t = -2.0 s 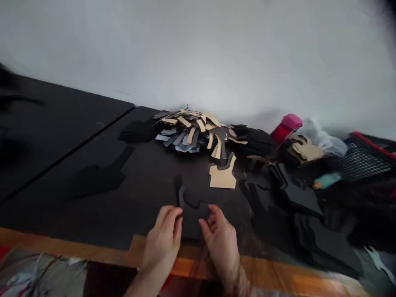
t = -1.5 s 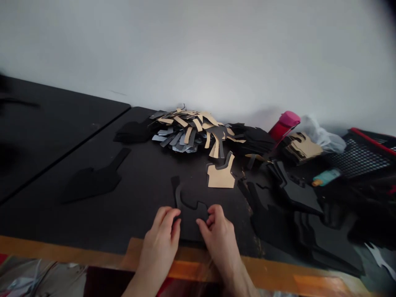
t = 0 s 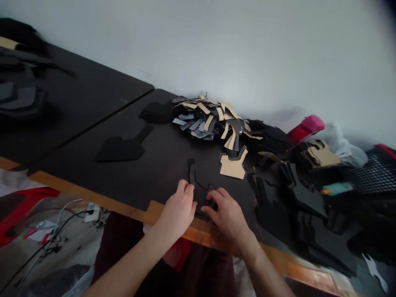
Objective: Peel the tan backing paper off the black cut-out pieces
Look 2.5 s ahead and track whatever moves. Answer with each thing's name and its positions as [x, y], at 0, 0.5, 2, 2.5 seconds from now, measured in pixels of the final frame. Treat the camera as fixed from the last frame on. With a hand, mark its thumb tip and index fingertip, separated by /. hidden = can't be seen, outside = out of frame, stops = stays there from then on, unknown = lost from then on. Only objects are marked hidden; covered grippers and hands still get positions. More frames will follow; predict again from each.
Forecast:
left hand: [193, 200]/[194, 190] [188, 199]/[196, 180] [189, 204]/[189, 194] [189, 205]/[190, 194]
right hand: [206, 206]/[207, 201] [205, 208]/[207, 202] [193, 169]/[193, 165] [192, 162]/[191, 159]

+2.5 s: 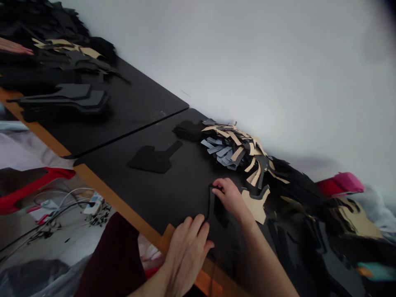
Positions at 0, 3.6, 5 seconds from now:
black foam cut-out piece: [218, 227] [250, 272] hidden
thin black cut-out piece with tan backing: [256, 206] [256, 206] [242, 244]
left hand: [205, 239]/[209, 227] outside [253, 274]/[265, 270]
right hand: [215, 189]/[214, 186] [249, 284]/[249, 254] [266, 270]/[261, 272]

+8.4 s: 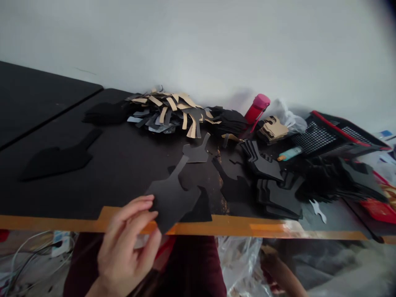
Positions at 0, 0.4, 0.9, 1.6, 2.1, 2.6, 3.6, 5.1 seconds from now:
thin black cut-out piece with tan backing: [173, 199] [191, 216] [193, 217] [188, 195] [183, 192] stops
left hand: [154, 221]/[158, 215] [176, 245]/[181, 243] [173, 232]/[174, 222] [168, 211]/[165, 202] [168, 203]/[174, 197] [168, 202]/[173, 194] stops

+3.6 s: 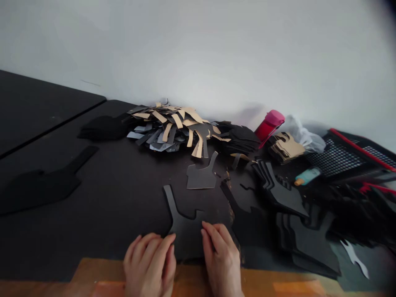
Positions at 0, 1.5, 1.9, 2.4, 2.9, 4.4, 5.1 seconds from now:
thin black cut-out piece with tan backing: [187, 233] [188, 238] [187, 237] [186, 238] [185, 241] [188, 238] [188, 242]
left hand: [168, 247]/[174, 236] [169, 249]/[177, 238] [168, 249]/[176, 238] [168, 246]/[166, 231] [159, 251]/[170, 237] [170, 254]/[176, 247] [170, 253]/[177, 247]
right hand: [208, 232]/[202, 224] [204, 234]/[202, 225] [205, 235]/[202, 225] [204, 236]/[202, 226] [205, 236]/[202, 226] [204, 235]/[203, 225] [181, 216]/[177, 210]

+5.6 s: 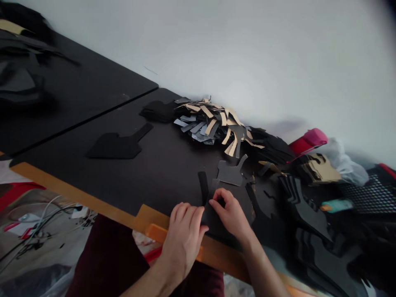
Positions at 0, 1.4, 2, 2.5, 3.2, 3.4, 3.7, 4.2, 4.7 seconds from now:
black foam cut-out piece: [215, 221] [215, 216] [215, 226] [213, 234] [217, 237] [277, 223] [310, 215] [315, 217] [315, 217]
thin black cut-out piece with tan backing: [215, 221] [215, 216] [214, 224] [212, 232] [215, 236] [276, 223] [309, 215] [315, 217] [315, 217]
left hand: [202, 224]/[204, 211] [202, 222]/[209, 207] [206, 211]/[205, 206] [207, 201]/[204, 212] [212, 238]/[198, 202] [212, 229]/[206, 203] [210, 226]/[213, 219] [206, 231]/[213, 231] [208, 218]/[206, 211]
right hand: [213, 199]/[214, 201] [203, 178]/[202, 172] [207, 174]/[209, 170] [230, 221]/[225, 215] [239, 237]/[239, 213] [302, 227]/[301, 210] [332, 213]/[339, 207] [227, 174]/[226, 168] [225, 174]/[226, 171]

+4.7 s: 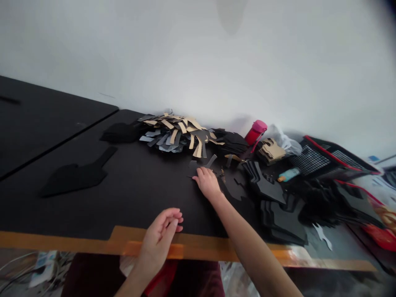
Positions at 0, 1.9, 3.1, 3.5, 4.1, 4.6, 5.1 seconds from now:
thin black cut-out piece: [200, 168] [234, 190] [365, 242] [355, 241] [334, 231] [322, 230] [266, 233]
left hand: [180, 217]/[181, 212] [123, 218]/[114, 223] unknown
right hand: [197, 175]/[198, 172] [251, 187]/[250, 189] [380, 251]/[373, 249] [369, 252]/[362, 249] [345, 240]/[338, 237] [321, 232]/[313, 232] [275, 226]/[269, 225]

